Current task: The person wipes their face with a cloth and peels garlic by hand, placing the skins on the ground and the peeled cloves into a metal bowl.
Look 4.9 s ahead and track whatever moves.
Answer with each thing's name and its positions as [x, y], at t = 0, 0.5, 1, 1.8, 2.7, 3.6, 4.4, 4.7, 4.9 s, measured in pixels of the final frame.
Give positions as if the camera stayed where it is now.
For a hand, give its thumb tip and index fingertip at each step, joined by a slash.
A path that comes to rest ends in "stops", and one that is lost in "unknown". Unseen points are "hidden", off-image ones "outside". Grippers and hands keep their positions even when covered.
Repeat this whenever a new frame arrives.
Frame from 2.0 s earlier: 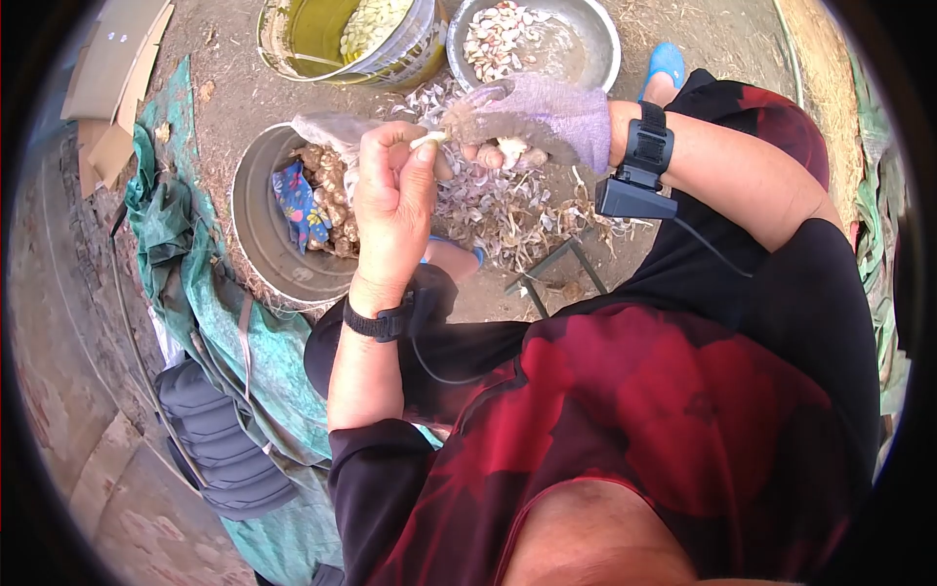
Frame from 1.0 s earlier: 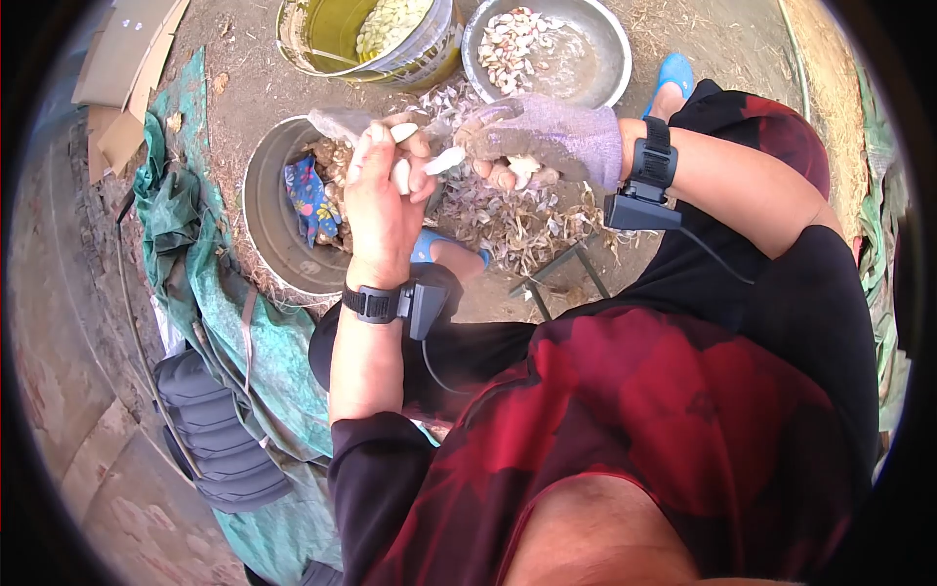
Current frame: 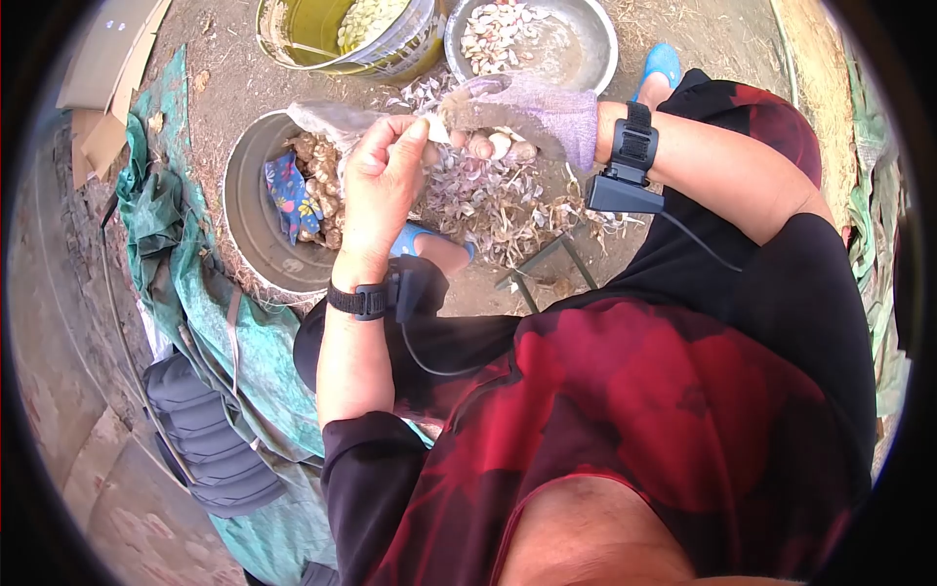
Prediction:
handful of garlic cloves: [499, 144] [501, 140] [501, 135] [502, 137] [488, 100] [500, 135] [484, 103] [511, 144] [515, 134]
garlic clove: [436, 129] [432, 115] [438, 114] [438, 113] [445, 121] [423, 121] [434, 120] [400, 111] [394, 97]
left hand: [421, 125]/[433, 130] [431, 127]/[426, 117] [438, 133]/[434, 117] [441, 123]/[434, 115] [442, 143]/[441, 128] [422, 129]/[412, 121] [425, 115]/[453, 127] [377, 110]/[404, 107] [369, 95]/[393, 97]
right hand: [459, 118]/[454, 137] [459, 108]/[448, 124] [464, 104]/[450, 128] [464, 102]/[470, 130] [458, 124]/[456, 121] [453, 116]/[452, 130] [452, 127]/[445, 128] [470, 120]/[464, 143] [464, 107]/[447, 110]

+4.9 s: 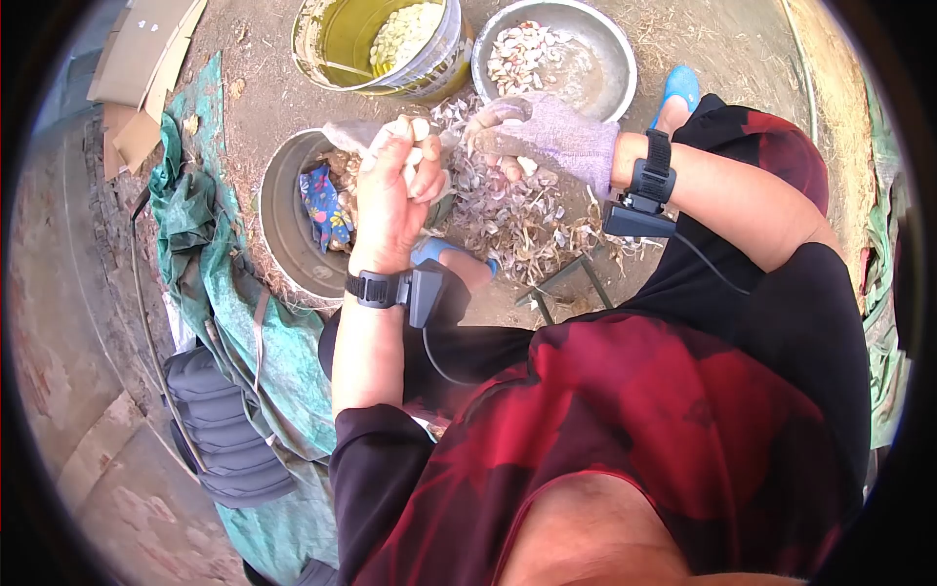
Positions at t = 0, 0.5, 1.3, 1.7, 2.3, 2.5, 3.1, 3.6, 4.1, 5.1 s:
handful of garlic cloves: [526, 166] [528, 149] [532, 125] [529, 139] [524, 148] [527, 151] hidden hidden hidden [515, 143]
garlic clove: [419, 129] [475, 144] [391, 6] hidden hidden hidden hidden hidden hidden hidden
garlic clove: hidden hidden hidden hidden [458, 139] [466, 148] [461, 144] [469, 150] [449, 140] [477, 176]
left hand: [397, 126]/[419, 129] [456, 133]/[472, 144] [395, 22]/outside [501, 165]/[509, 142] [467, 154]/[454, 134] [473, 160]/[463, 138] [463, 154]/[453, 141] [472, 160]/[471, 147] [448, 145]/[444, 124] [514, 169]/[507, 160]
right hand: [480, 141]/[467, 142] [491, 135]/[482, 120] [506, 110]/[482, 121] [505, 162]/[485, 138] [484, 136]/[481, 149] [490, 138]/[492, 154] [487, 132]/[478, 140] [492, 141]/[500, 160] [477, 142]/[477, 160] [498, 145]/[468, 131]

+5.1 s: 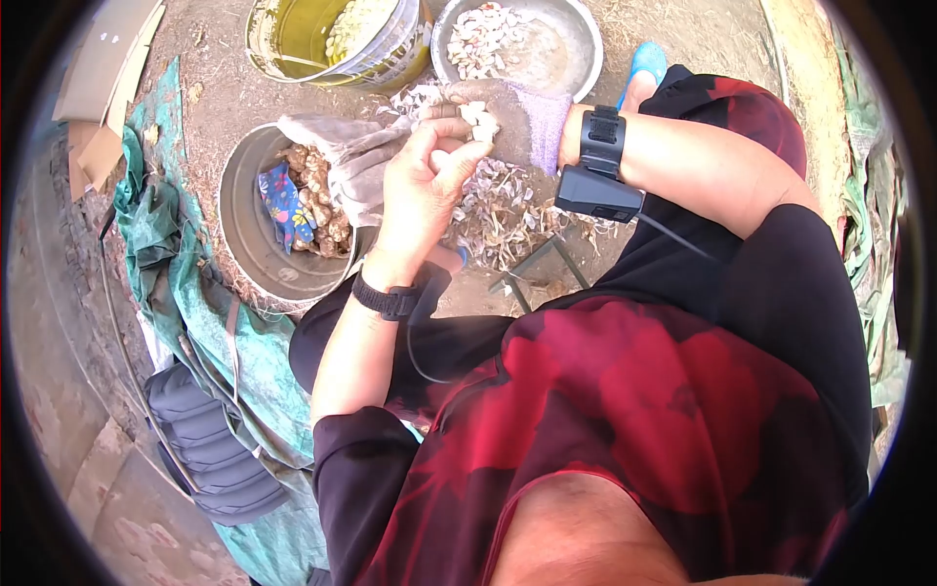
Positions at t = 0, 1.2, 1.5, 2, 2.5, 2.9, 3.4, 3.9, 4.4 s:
left hand: [479, 146]/[471, 137] [425, 132]/[422, 114] [420, 132]/[416, 108] [418, 135]/[424, 105] [415, 125]/[417, 109] [412, 131]/[407, 120] [421, 129]/[419, 113] [403, 123]/[400, 113] [406, 114]/[410, 108]
right hand: [461, 123]/[428, 111] [436, 118]/[433, 122] [445, 113]/[440, 124] [446, 109]/[455, 133] [446, 114]/[447, 137] [443, 111]/[438, 125] [452, 111]/[446, 125] [438, 119]/[435, 130] [440, 107]/[432, 115]

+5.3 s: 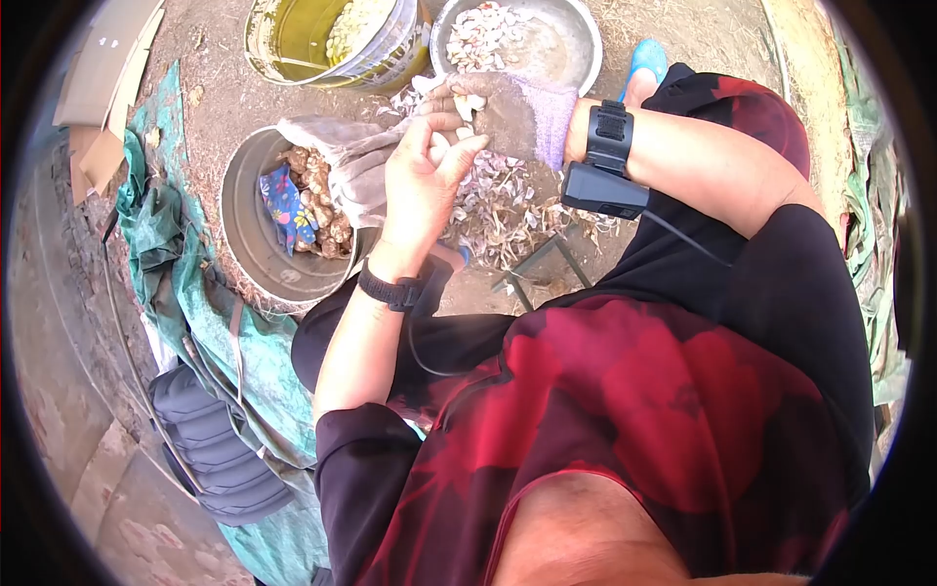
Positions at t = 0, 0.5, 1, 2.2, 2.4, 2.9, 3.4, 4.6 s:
handful of garlic cloves: [468, 110] hidden hidden hidden hidden hidden hidden [484, 141]
garlic clove: hidden [424, 97] [429, 114] [415, 114] [410, 120] [428, 124] [423, 150] hidden
left hand: [472, 137]/[460, 126] [397, 120]/[410, 110] [406, 126]/[418, 115] [409, 125]/[413, 121] [416, 134]/[408, 127] [436, 146]/[429, 135] [413, 169]/[418, 153] [341, 546]/[365, 527]
right hand: [462, 111]/[429, 104] [447, 96]/[434, 104] [442, 123]/[436, 127] [442, 106]/[435, 113] [435, 109]/[430, 123] [443, 119]/[451, 134] [447, 103]/[453, 125] [448, 135]/[456, 144]

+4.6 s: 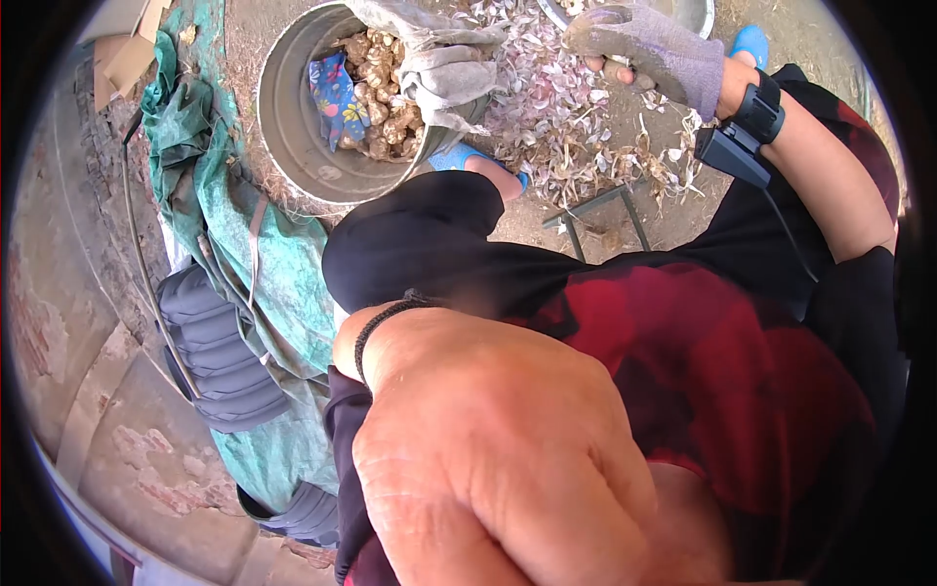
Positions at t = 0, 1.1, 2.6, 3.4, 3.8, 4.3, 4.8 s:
handful of garlic cloves: [618, 62] [620, 66] [637, 44] [641, 30] [644, 23] hidden hidden
garlic clove: hidden hidden [568, 21] [559, 7] outside stops
left hand: outside/[472, 572] outside [565, 39]/outside [552, 20]/outside [550, 6]/outside [543, 28]/[554, 8] [552, 16]/outside
right hand: [579, 41]/[580, 55] [595, 43]/[575, 50] [610, 14]/[597, 35] outside/[601, 23] outside/[604, 17] [600, 7]/[589, 20] outside/[604, 22]

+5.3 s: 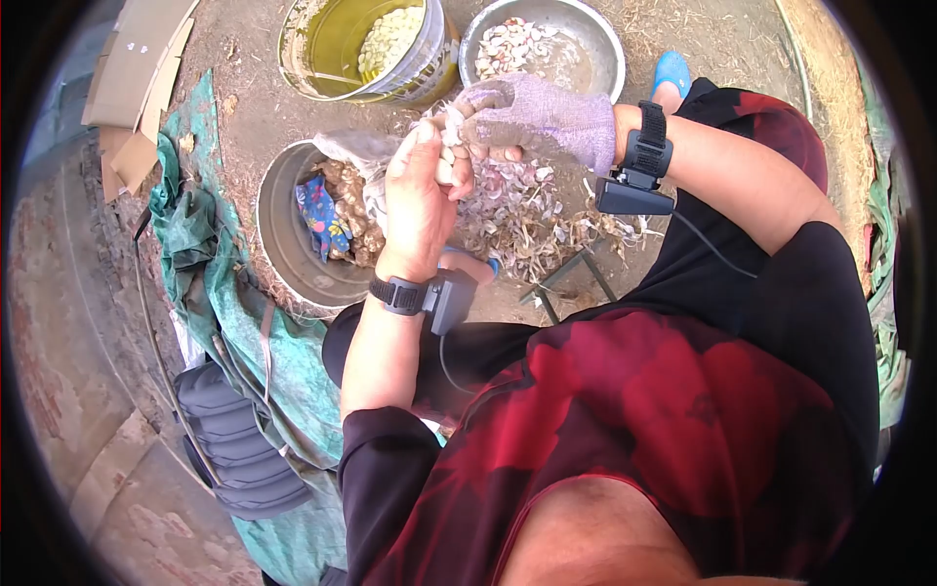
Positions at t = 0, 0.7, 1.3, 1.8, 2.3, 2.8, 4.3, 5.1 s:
handful of garlic cloves: hidden [505, 102] [505, 118] [509, 133] [505, 131] [507, 135] [515, 137] hidden
garlic clove: hidden hidden [447, 107] [447, 127] [452, 116] [443, 127] [448, 135] [443, 122]
left hand: [428, 124]/[459, 114] [402, 32]/[384, 17] [444, 118]/[443, 96] [452, 141]/[445, 118] [449, 131]/[455, 117] [448, 140]/[441, 119] [447, 142]/[449, 121] [440, 131]/[435, 110]
right hand: [470, 132]/[471, 149] [501, 39]/[460, 90] [483, 94]/[455, 98] [482, 112]/[476, 133] [473, 112]/[484, 137] [475, 118]/[474, 137] [478, 127]/[486, 146] [476, 118]/[473, 130]

